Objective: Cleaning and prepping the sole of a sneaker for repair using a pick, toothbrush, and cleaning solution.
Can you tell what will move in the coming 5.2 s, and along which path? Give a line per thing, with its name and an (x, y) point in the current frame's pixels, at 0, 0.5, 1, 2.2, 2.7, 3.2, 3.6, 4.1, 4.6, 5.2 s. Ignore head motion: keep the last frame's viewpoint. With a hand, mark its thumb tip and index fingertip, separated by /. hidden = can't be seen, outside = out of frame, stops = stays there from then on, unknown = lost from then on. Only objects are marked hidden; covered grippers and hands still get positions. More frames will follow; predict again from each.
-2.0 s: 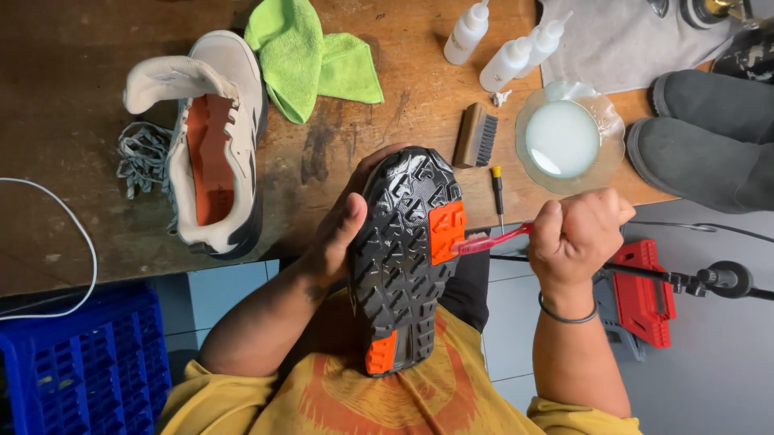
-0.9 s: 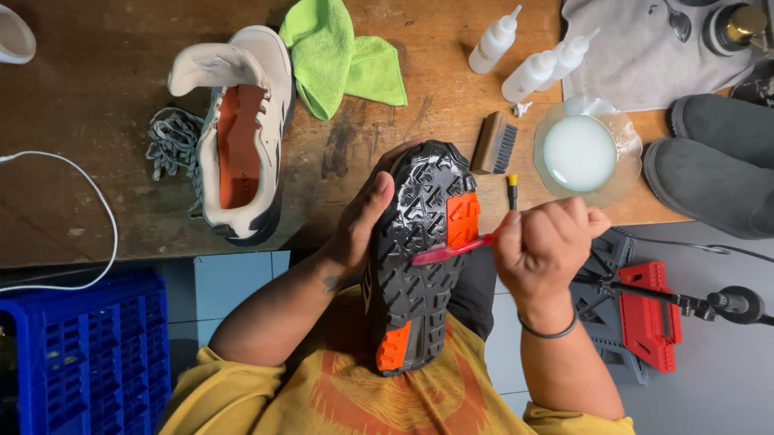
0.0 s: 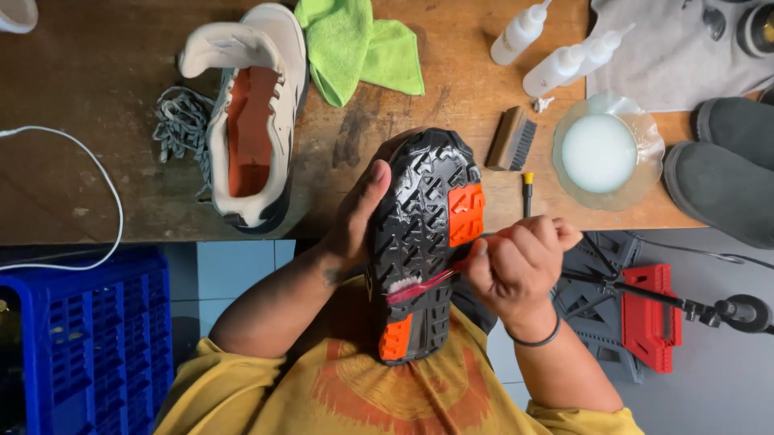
sneaker with black and orange sole: (422, 244) (420, 243) (422, 246) (419, 276) (416, 272) (417, 276) (424, 276) (430, 274) (432, 279) (438, 281)
red toothbrush: (445, 275) (428, 289) (444, 267) (447, 259) (466, 246) (495, 248) (489, 262) (515, 258) (503, 267) (496, 269)
left hand: (387, 171)/(430, 133) (386, 173)/(427, 136) (387, 160)/(419, 137) (394, 150)/(429, 133) (394, 149)/(430, 126) (390, 153)/(431, 132) (404, 153)/(444, 134) (415, 158)/(455, 130) (408, 162)/(454, 141) (416, 168)/(459, 148)
right hand: (495, 237)/(497, 257) (477, 257)/(486, 265) (499, 227)/(511, 254) (474, 248)/(481, 238) (491, 247)/(508, 243) (522, 251)/(538, 252) (516, 261)/(531, 260) (539, 263)/(546, 264) (531, 269)/(541, 271) (522, 269)/(536, 264)

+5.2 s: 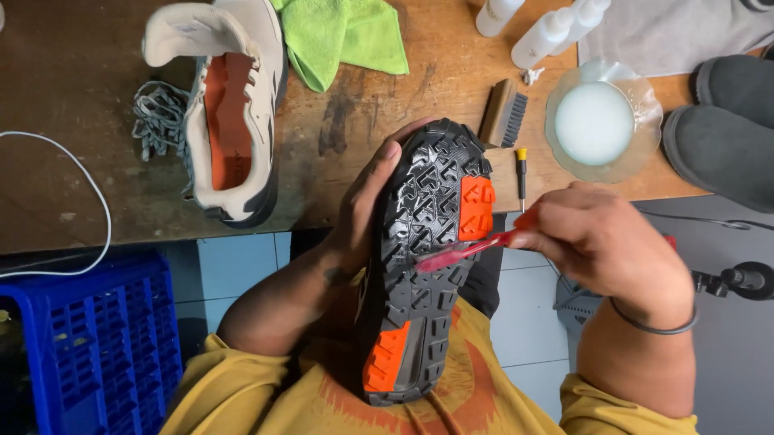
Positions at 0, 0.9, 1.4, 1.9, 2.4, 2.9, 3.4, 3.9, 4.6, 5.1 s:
sneaker with black and orange sole: (424, 260) (419, 261) (413, 258) (410, 257) (407, 256) (408, 253) (415, 250) (422, 253) (405, 252) (397, 250)
red toothbrush: (486, 244) (501, 261) (455, 257) (469, 274) (474, 260) (482, 257) (481, 263) (483, 265) (500, 248) (516, 214)
left hand: (394, 143)/(440, 120) (387, 157)/(431, 116) (392, 153)/(429, 119) (386, 149)/(418, 111) (376, 149)/(413, 109) (369, 141)/(410, 105) (372, 146)/(416, 112) (382, 150)/(424, 116) (367, 146)/(412, 115) (371, 128)/(407, 107)
right hand: (512, 242)/(526, 236) (541, 212)/(559, 243) (489, 201)/(512, 230) (508, 241)/(515, 250) (512, 229)/(515, 240) (518, 223)/(523, 246) (528, 216)/(535, 245) (542, 213)/(549, 246) (542, 216)/(538, 234) (559, 184)/(553, 206)

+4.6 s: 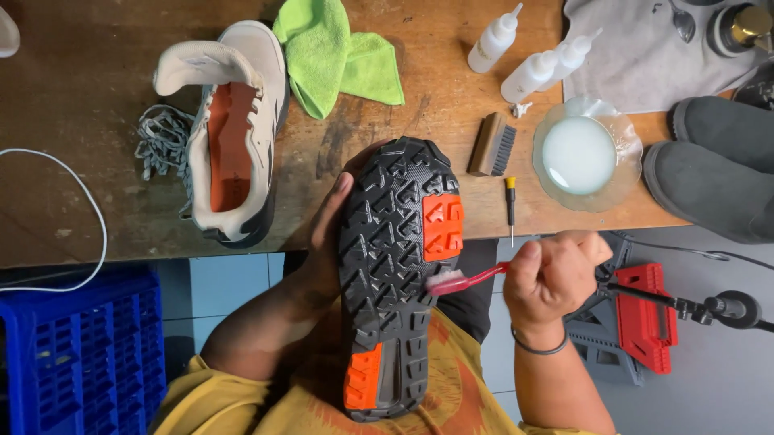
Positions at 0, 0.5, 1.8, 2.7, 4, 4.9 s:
red toothbrush: (489, 273) (503, 240) (453, 273) (414, 320) (453, 301) (467, 278)
left hand: (359, 177)/(403, 148) (364, 158)/(399, 138) (357, 170)/(389, 147) (348, 181)/(383, 151) (340, 187)/(382, 153) (348, 188)/(389, 153)
right hand: (527, 242)/(525, 259) (542, 212)/(538, 233) (486, 237)/(493, 257) (454, 272)/(477, 302) (495, 258)/(506, 278) (504, 238)/(517, 273)

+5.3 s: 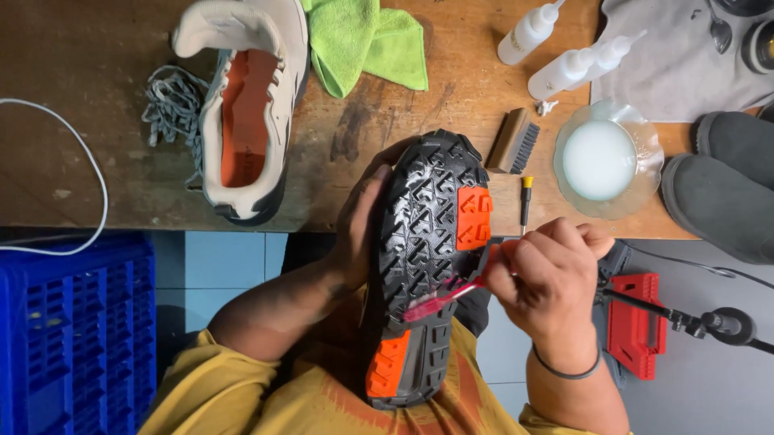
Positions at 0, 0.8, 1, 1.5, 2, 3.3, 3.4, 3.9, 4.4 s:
sneaker with black and orange sole: (424, 268) (425, 263) (421, 256) (421, 260) (425, 274) (411, 273) (411, 276) (395, 274) (391, 266)
red toothbrush: (466, 290) (487, 283) (485, 285) (479, 287) (493, 304) (476, 308) (481, 309) (489, 302) (481, 309)
left hand: (381, 169)/(422, 142) (378, 166)/(418, 133) (368, 169)/(415, 131) (376, 164)/(421, 125) (381, 168)/(425, 135) (351, 185)/(404, 127) (354, 179)/(406, 122) (350, 172)/(400, 120) (326, 177)/(376, 128)
right hand: (515, 238)/(525, 270) (531, 236)/(544, 274) (540, 244)/(550, 288) (522, 254)/(521, 281) (522, 272)/(523, 308) (504, 308)/(494, 304) (506, 309)/(497, 301) (506, 304)/(496, 299) (494, 306)/(497, 300)

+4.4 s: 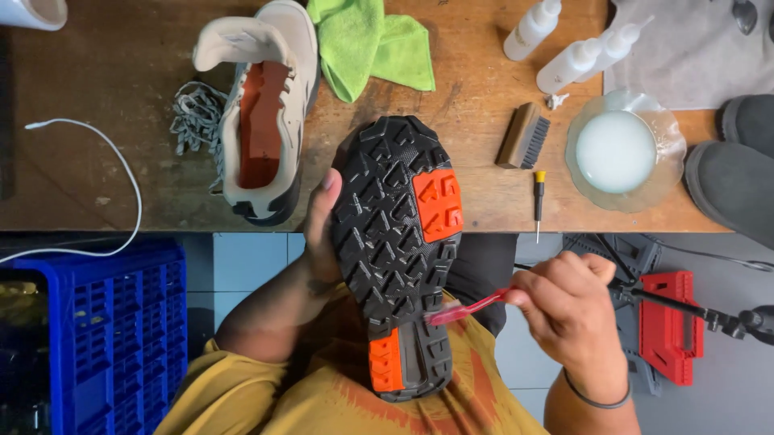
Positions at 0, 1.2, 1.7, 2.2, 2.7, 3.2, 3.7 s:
sneaker with black and orange sole: (397, 256) (409, 255) (412, 259) (410, 257) (413, 249) (411, 243) (359, 185)
red toothbrush: (489, 301) (486, 310) (493, 311) (499, 309) (473, 307) (494, 313) (551, 234)
left hand: (333, 171)/(381, 125) (355, 170)/(398, 128) (360, 171)/(409, 133) (355, 170)/(400, 132) (347, 173)/(400, 130) (368, 170)/(400, 127) (250, 174)/(249, 101)
right hand: (501, 297)/(505, 293) (503, 302)/(504, 300) (507, 305)/(509, 298) (516, 301)/(524, 300) (486, 302)/(502, 294) (511, 310)/(541, 301) (543, 260)/(541, 247)

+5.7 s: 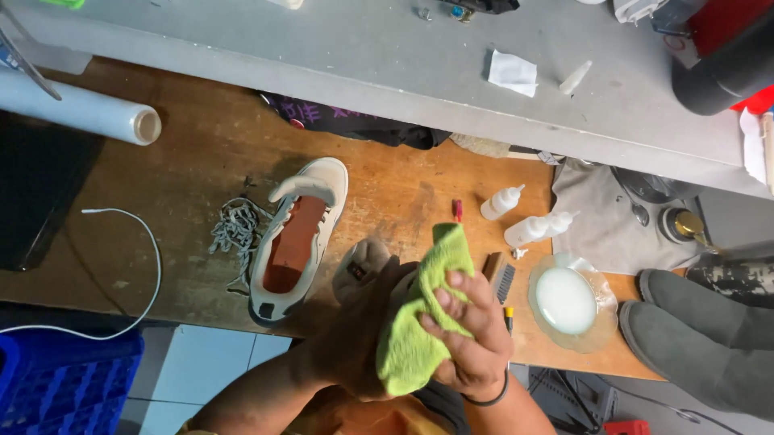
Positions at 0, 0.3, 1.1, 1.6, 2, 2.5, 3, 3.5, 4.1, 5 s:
sneaker with black and orange sole: (393, 308) (401, 320) (386, 318) (386, 329) (386, 325) (375, 344) (394, 342) (397, 345) (407, 354) (396, 359)
green microfiber cloth: (426, 317) (437, 335) (407, 343) (426, 338) (419, 336) (448, 303) (461, 309) (463, 288) (471, 310) (440, 300)
left hand: (401, 383)/(418, 279) (413, 386)/(441, 306) (408, 383)/(428, 300) (375, 387)/(401, 282) (362, 330)/(403, 292) (348, 303)/(386, 263) (382, 326)/(421, 285) (389, 321)/(426, 282) (401, 337)/(433, 292) (386, 326)/(418, 281)
right hand: (442, 359)/(429, 317) (489, 338)/(468, 295) (418, 391)/(404, 329) (410, 428)/(404, 377) (382, 391)/(378, 385) (431, 329)/(422, 321) (416, 372)/(404, 358) (429, 350)/(425, 345) (444, 340)/(447, 323) (440, 337)/(430, 331)

